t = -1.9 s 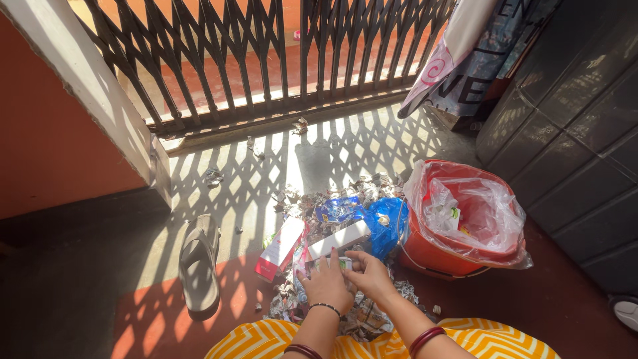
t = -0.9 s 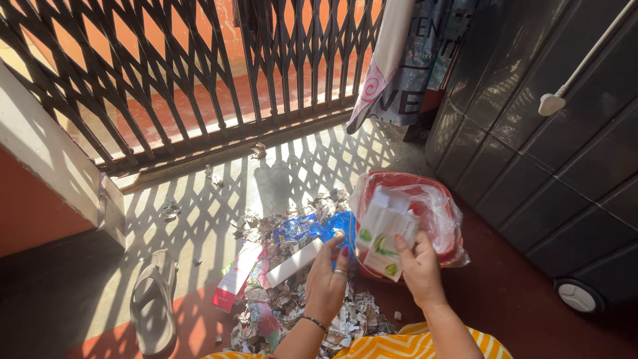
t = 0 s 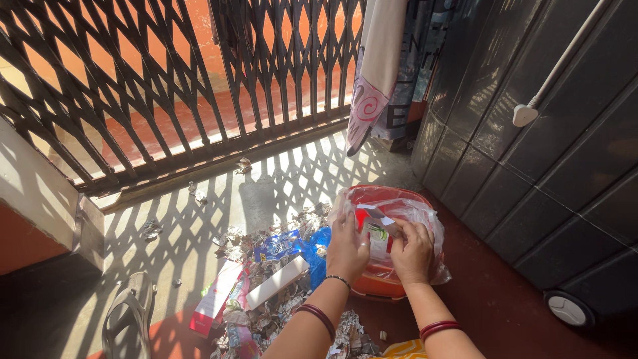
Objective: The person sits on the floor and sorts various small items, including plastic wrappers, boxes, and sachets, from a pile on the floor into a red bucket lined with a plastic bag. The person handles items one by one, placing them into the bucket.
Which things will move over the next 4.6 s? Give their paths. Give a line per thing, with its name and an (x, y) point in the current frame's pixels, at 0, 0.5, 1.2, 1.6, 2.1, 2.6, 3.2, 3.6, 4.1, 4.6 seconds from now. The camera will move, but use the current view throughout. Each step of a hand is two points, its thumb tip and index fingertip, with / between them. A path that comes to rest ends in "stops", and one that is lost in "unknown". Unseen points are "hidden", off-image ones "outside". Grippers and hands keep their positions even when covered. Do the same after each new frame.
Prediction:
white and green carton: (383, 227) (377, 227) (382, 240) stops
long white and tan box: (277, 282) (277, 282) (277, 282) (277, 282) (277, 282) (277, 282) (272, 291) (276, 301) (288, 281) (354, 250)
left hand: (366, 238)/(350, 213) (365, 255)/(363, 214) (361, 254)/(361, 207) (354, 250)/(345, 204) (240, 280)/(237, 259) (236, 287)/(236, 275) (248, 292)/(246, 281) (258, 312)/(250, 297) (266, 292)/(258, 273) (314, 270)/(319, 258)
right hand: (399, 233)/(394, 221) (374, 245)/(382, 248) (366, 247)/(373, 247) (365, 259)/(385, 267) (341, 269)/(343, 256) (268, 309)/(251, 284) (286, 293)/(273, 281) (291, 304)/(280, 282) (290, 295)/(292, 286) (355, 273)/(354, 256)

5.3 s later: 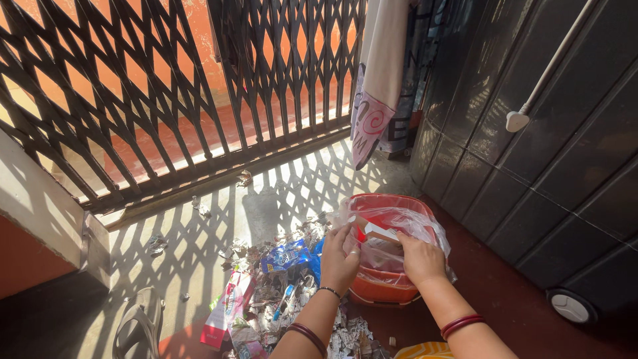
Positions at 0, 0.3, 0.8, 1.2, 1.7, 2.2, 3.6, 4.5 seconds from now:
long white and tan box: (384, 237) (370, 240) (393, 253) stops
blue and silver wrapper: (286, 256) (286, 256) (286, 256) (286, 256) (286, 256) (286, 256) (327, 298) hidden
left hand: (356, 248)/(349, 223) (363, 256)/(361, 220) (368, 272)/(370, 231) (364, 283)/(348, 231) (296, 318)/(280, 279) (290, 299)/(272, 282) (308, 321)/(307, 288) (361, 282)/(350, 243)
right hand: (410, 245)/(397, 231) (382, 253)/(365, 238) (370, 276)/(362, 267) (367, 242)/(364, 235) (295, 296)/(292, 282) (297, 295)/(291, 275) (335, 290)/(333, 283) (369, 271)/(364, 261)

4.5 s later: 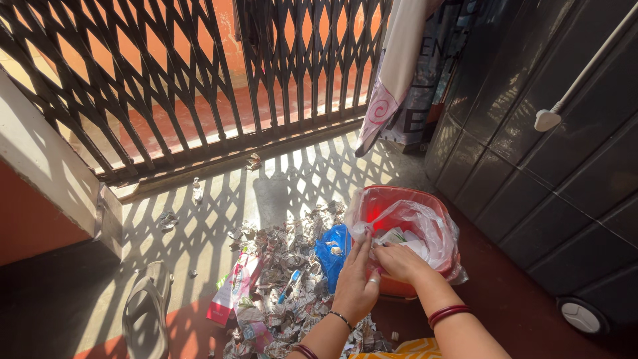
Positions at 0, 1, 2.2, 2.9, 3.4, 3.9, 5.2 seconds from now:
blue and white toothbrush: (289, 286) (289, 286) (299, 270) (328, 278) (424, 224) (392, 236) hidden
left hand: (376, 276)/(367, 235) (222, 287)/(215, 273) (280, 298)/(282, 278) (305, 297)/(306, 290) (389, 282)/(385, 246) (375, 267)/(375, 227) (245, 317)/(247, 313)
right hand: (382, 264)/(376, 254) (295, 291)/(290, 281) (296, 279)/(297, 271) (330, 269)/(332, 251) (431, 226)/(435, 209) (387, 244)/(383, 239) (260, 349)/(246, 343)

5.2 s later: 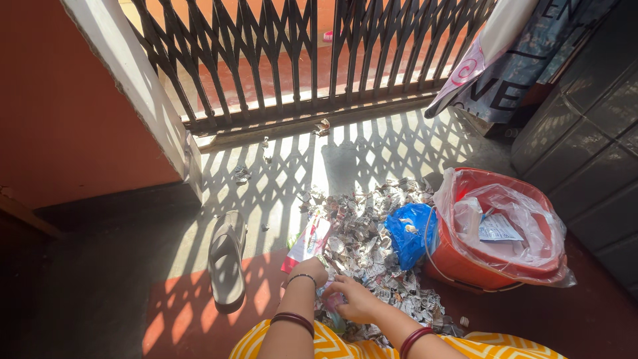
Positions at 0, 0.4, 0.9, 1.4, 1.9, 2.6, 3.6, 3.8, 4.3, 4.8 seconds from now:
pink and green sachet strip: (333, 297) (334, 277) (359, 256) (377, 259) (396, 255) (380, 275) (547, 223) (500, 227) (473, 224) (486, 216)
translucent plastic bag: (503, 225) (503, 225) (503, 225) (503, 225) (503, 225) (503, 225) (503, 225) (516, 214) (518, 216) (509, 220)
left hand: (318, 274)/(318, 270) (335, 279)/(331, 256) (348, 246)/(353, 239) (368, 255)/(373, 247) (383, 268)/(391, 266) (361, 251)/(388, 266) (502, 275)/(498, 225) (492, 247)/(490, 208) (477, 247)/(492, 202) (433, 256)/(441, 203)
right hand: (337, 306)/(324, 298) (338, 291)/(327, 280) (367, 255)/(373, 230) (379, 265)/(382, 239) (411, 244)/(404, 234) (391, 291)/(377, 259) (549, 227)/(571, 213) (504, 225)/(510, 213) (463, 241)/(456, 242) (486, 231)/(484, 222)

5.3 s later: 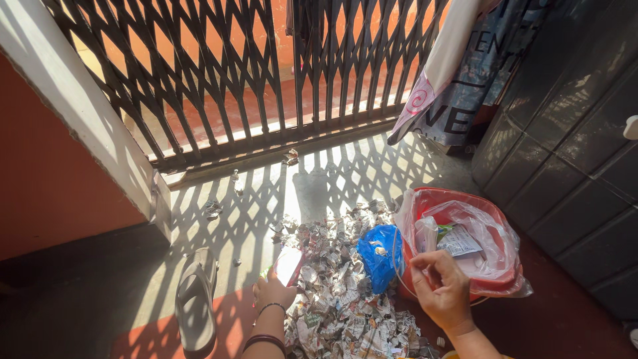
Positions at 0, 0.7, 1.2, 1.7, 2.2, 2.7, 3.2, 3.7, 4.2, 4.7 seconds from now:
pink and white box: (287, 266) (311, 250) (352, 273) (371, 282) (464, 243) (447, 237) (454, 247) (454, 250) stops
translucent plastic bag: (466, 238) (466, 238) (466, 238) (466, 238) (466, 238) (458, 228) (465, 233) (460, 234) (464, 238) (464, 238)
left hand: (293, 292)/(269, 268) (310, 264)/(287, 256) (343, 278)/(359, 281) (357, 288)/(378, 288) (402, 307)/(404, 280) (437, 228)/(444, 216) (422, 228)/(428, 212) (397, 246)/(397, 229) (242, 266)/(249, 259) (231, 248)/(240, 246)
right hand: (415, 268)/(418, 264) (374, 303)/(370, 296) (368, 319)/(372, 305) (384, 320)/(384, 289) (464, 288)/(502, 268) (452, 255)/(450, 225) (425, 260)/(423, 259) (440, 237)/(435, 230) (306, 312)/(296, 297) (269, 306)/(271, 283)

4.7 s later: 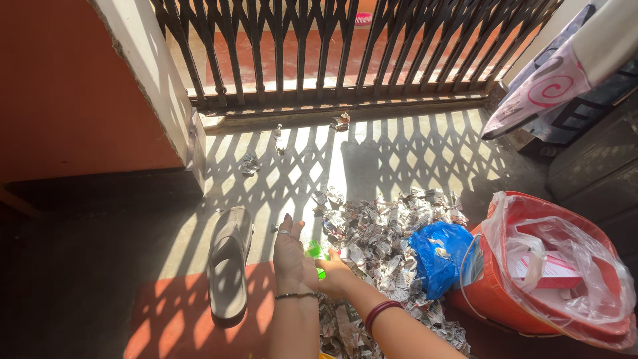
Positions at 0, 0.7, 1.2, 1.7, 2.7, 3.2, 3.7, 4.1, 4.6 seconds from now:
bright green wrapper: (318, 259) (361, 263) (581, 291) (602, 278) outside stops
translucent plastic bag: (558, 266) (558, 266) (558, 266) (558, 266) (536, 259) (547, 272) (553, 289) (567, 295) (590, 294)
left hand: (286, 220)/(291, 217) (348, 232)/(338, 224) (447, 298)/(443, 275) (585, 312)/(586, 270) (515, 285)/(493, 274) (533, 303)/(517, 289) (531, 281)/(519, 273) (551, 284)/(524, 273) (630, 273)/(622, 261)
right hand: (311, 286)/(313, 260) (364, 279)/(365, 270) (545, 303)/(550, 291) (569, 279)/(558, 266) (601, 281)/(599, 279) (608, 314)/(606, 302) outside/(624, 317) outside outside

